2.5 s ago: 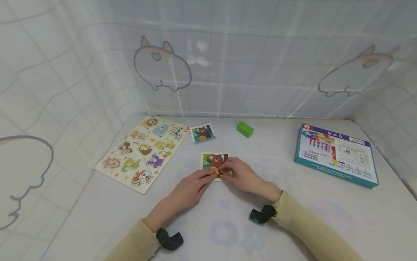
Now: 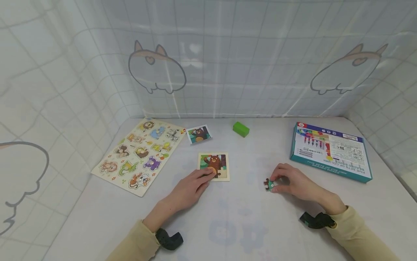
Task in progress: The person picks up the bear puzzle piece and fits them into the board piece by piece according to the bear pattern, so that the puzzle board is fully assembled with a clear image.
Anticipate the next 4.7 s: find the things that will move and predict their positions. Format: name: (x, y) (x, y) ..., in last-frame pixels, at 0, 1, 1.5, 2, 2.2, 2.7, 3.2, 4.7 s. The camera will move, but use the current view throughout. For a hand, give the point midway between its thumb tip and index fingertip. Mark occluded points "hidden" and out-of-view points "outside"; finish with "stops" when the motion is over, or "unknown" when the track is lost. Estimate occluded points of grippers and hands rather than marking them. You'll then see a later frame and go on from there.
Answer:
green and brown corner jigsaw piece: (269, 184) (237, 171) (225, 171) stops
right hand: (266, 188) (235, 175) (223, 175) (219, 175) stops

